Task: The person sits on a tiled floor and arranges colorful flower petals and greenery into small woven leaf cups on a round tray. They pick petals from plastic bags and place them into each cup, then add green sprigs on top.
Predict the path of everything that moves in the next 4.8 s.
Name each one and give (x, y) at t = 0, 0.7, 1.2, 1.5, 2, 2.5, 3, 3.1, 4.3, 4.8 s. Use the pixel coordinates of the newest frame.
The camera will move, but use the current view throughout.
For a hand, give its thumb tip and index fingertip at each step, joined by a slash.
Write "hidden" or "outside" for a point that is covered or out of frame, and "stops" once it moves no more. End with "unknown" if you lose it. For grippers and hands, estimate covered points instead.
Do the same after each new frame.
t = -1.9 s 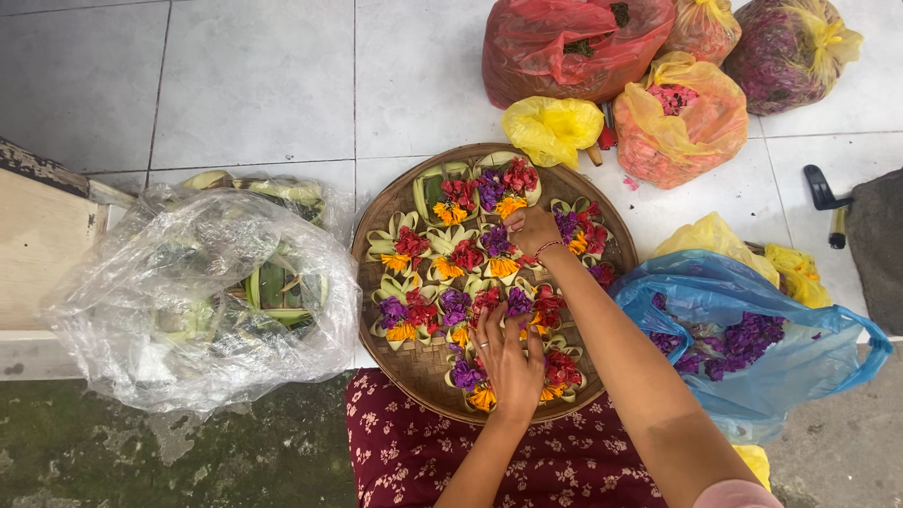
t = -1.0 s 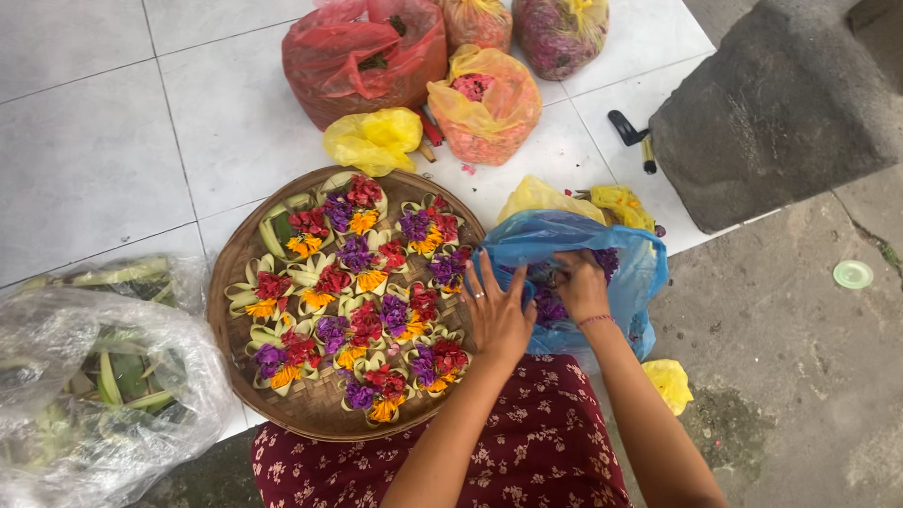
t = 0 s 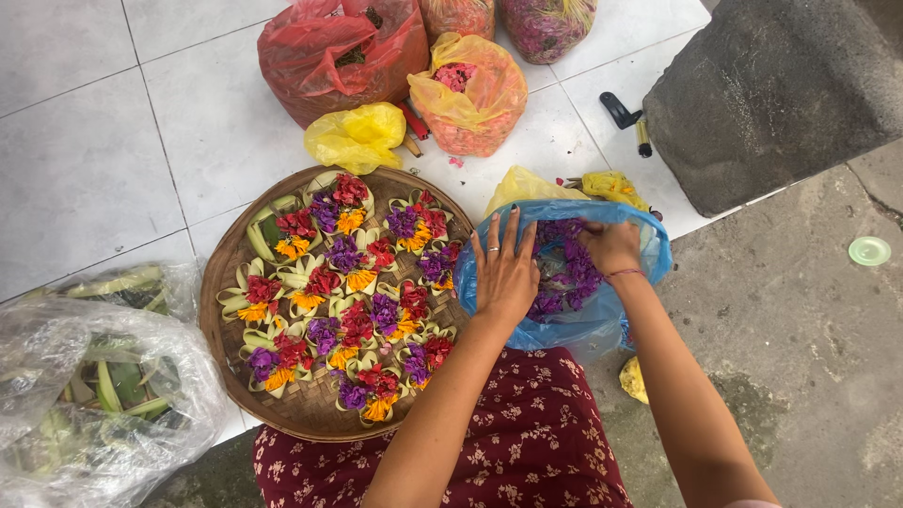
blue plastic bag of purple petals: (567, 272) (568, 250) (568, 250) (568, 250) (568, 250) (565, 267) (566, 270) (569, 270) (467, 259) (467, 259)
clump of purple petals: hidden (365, 229) (279, 233) (266, 230) stops
clump of purple petals: hidden hidden hidden hidden hidden (582, 250) (580, 251) (582, 250) (237, 288) (236, 291)
left hand: (531, 266)/(531, 222) (377, 332)/(378, 311) (333, 343)/(327, 322) (335, 335)/(332, 313) (448, 310)/(447, 291) (535, 328)/(530, 301) (535, 327)/(531, 305) (532, 328)/(529, 307) (247, 339)/(217, 313) (254, 322)/(226, 303)
right hand: (579, 235)/(581, 222) (367, 232)/(357, 217) (283, 243)/(268, 231) (266, 217)/(243, 213) (557, 265)/(539, 267) (582, 262)/(589, 238) (587, 263)/(594, 235) (586, 262)/(596, 233) (238, 282)/(236, 275) (244, 284)/(226, 281)

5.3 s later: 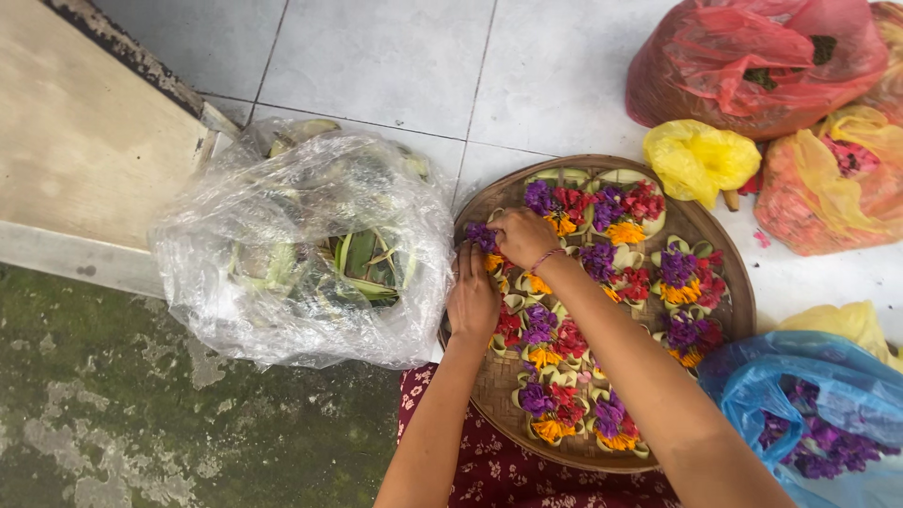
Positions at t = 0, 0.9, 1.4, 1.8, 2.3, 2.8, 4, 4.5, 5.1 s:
blue plastic bag of purple petals: (811, 416) (877, 478) (859, 468) (867, 467) (859, 462) stops
yellow bag of pink petals: (835, 183) (835, 183) (835, 183) (835, 183) (835, 183) (835, 183) (861, 195) (852, 239) (843, 278)
clump of purple petals: hidden hidden (852, 451) (840, 467) (574, 277) (539, 257) (553, 270) stops
left hand: (484, 276)/(473, 244) (767, 473)/(783, 424) (772, 478)/(793, 424) (774, 466)/(770, 417) (572, 364)/(561, 333) (550, 358)/(539, 328) (791, 419)/(792, 388) (834, 364)/(832, 334) (805, 322)/(818, 296)
right hand: (500, 234)/(488, 227) (792, 456)/(829, 438) (848, 455)/(872, 434) (865, 487)/(862, 461) (578, 281)/(579, 267) (534, 264)/(544, 260) (830, 249)/(881, 216) (853, 314)/(850, 298) (882, 288)/(875, 267)

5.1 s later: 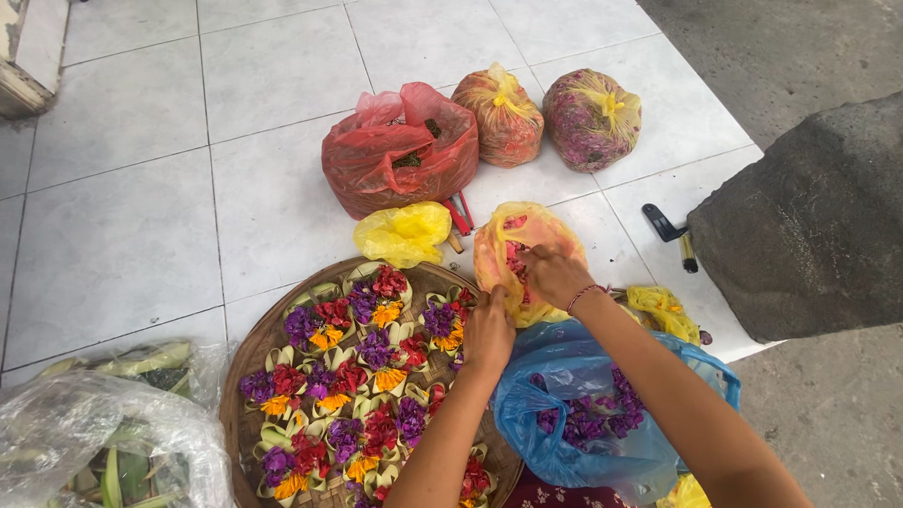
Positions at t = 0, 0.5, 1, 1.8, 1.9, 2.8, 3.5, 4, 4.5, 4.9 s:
handful of pink petals: hidden hidden hidden hidden hidden (549, 252) (434, 380) (365, 382) (373, 396) (361, 410)
left hand: (505, 316)/(502, 293) (506, 324)/(507, 277) (504, 327)/(503, 280) (500, 321)/(498, 276) (504, 320)/(505, 275) (510, 332)/(506, 307) (411, 373)/(421, 361) (352, 383)/(360, 369) (361, 395)/(369, 378) (347, 400)/(358, 390)
right hand: (530, 266)/(522, 253) (558, 251)/(556, 248) (551, 237)/(546, 231) (664, 359)/(650, 359) (699, 389)/(681, 367) (546, 255)/(546, 238) (437, 393)/(423, 370) (390, 332)/(383, 324) (403, 320)/(391, 315) (364, 424)/(347, 394)

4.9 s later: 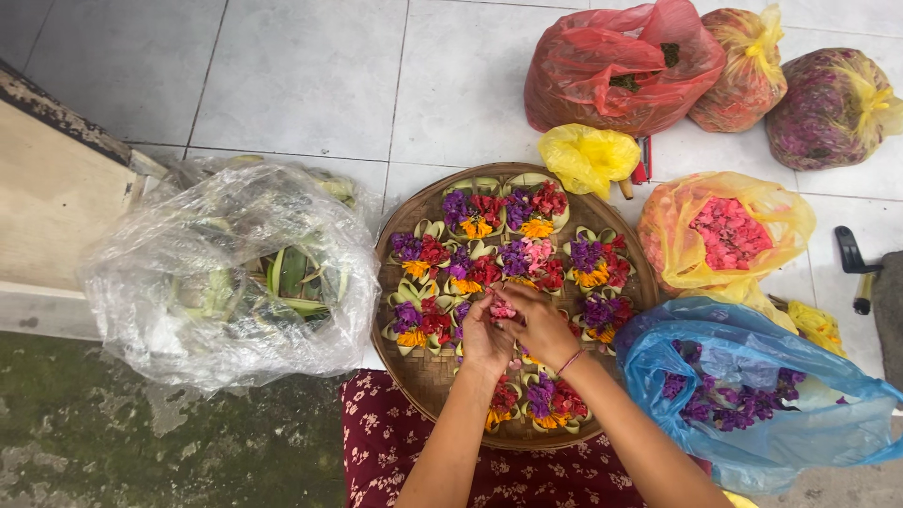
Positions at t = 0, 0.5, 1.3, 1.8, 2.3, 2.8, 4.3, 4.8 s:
handful of pink petals: (501, 309) (460, 295) (482, 295) (543, 300) (579, 312) (605, 324) (567, 312) (558, 326)
pinch of pink petals: hidden hidden hidden hidden hidden (680, 285) (604, 237) (606, 237)
left hand: (488, 296)/(498, 290) (442, 297)/(458, 283) (467, 295)/(479, 281) (523, 275)/(546, 270) (568, 289)/(594, 289) (582, 288)/(618, 298) (557, 297)/(564, 292) (540, 304)/(559, 309)
right hand: (503, 323)/(497, 289) (487, 254)/(479, 245) (496, 241)/(490, 236) (553, 314)/(535, 306) (712, 253)/(702, 236) (687, 292)/(682, 274) (617, 247)/(606, 234) (565, 340)/(563, 303)

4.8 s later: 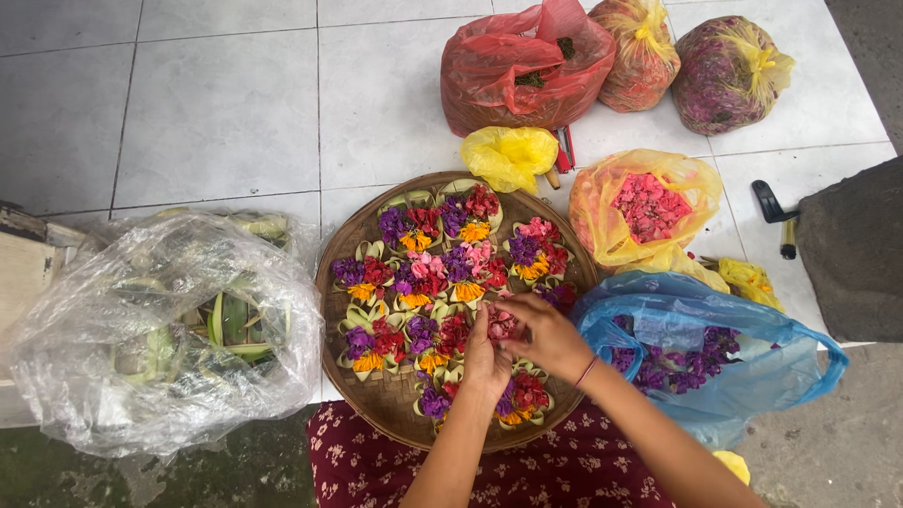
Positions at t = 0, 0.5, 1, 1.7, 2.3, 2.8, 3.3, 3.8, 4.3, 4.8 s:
handful of pink petals: (501, 325) (506, 332) (506, 327) (521, 332) (543, 333) (551, 311) (491, 352) (465, 352) (469, 362) (462, 381)
left hand: (482, 307)/(501, 308) (486, 330)/(498, 321) (496, 332)/(505, 316) (510, 325)/(525, 318) (527, 325)/(546, 321) (521, 294)/(554, 295) (477, 324)/(489, 323) (442, 337)/(462, 335) stops
right hand: (508, 337)/(500, 302) (530, 329)/(519, 319) (557, 297)/(555, 294) (660, 204)/(653, 200) (658, 215)/(662, 200) (651, 260)/(642, 238) (500, 371)/(494, 334) (487, 371)/(478, 343) (484, 374)/(477, 355) (479, 390)/(467, 378)

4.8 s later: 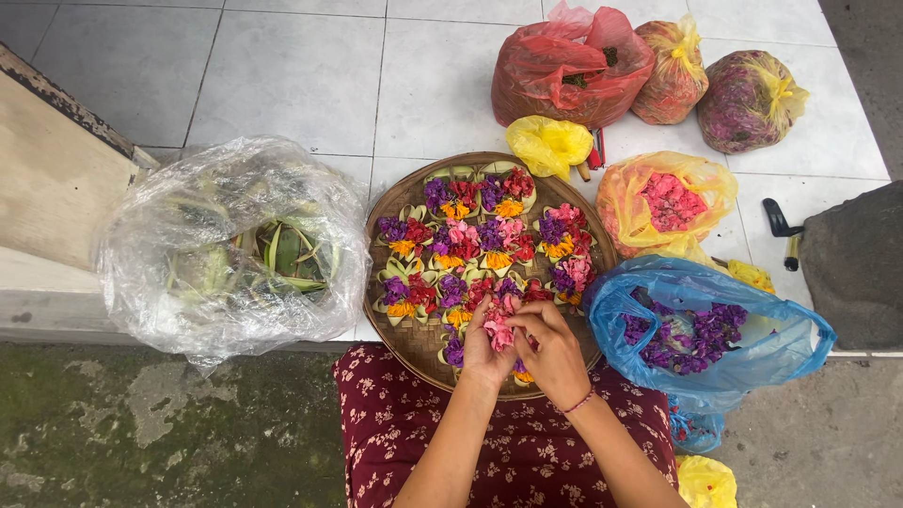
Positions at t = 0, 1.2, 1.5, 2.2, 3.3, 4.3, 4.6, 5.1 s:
handful of pink petals: (498, 329) (510, 329) (504, 336) (517, 344) (497, 342) (448, 320) (437, 325) (448, 328)
pinch of pink petals: hidden hidden hidden hidden (542, 365) (479, 290) (471, 274) (458, 276)
left hand: (486, 296)/(503, 296) (496, 310)/(513, 309) (491, 316)/(508, 314) (510, 318)/(527, 322) (483, 319)/(496, 316) (438, 302)/(444, 299) (423, 310)/(429, 308) (433, 311)/(440, 308)
right hand: (517, 333)/(508, 320) (523, 358)/(526, 350) (515, 367)/(515, 353) (532, 362)/(526, 351) (524, 369)/(526, 333) (491, 300)/(488, 283) (467, 281)/(471, 274) (468, 273)/(462, 269)

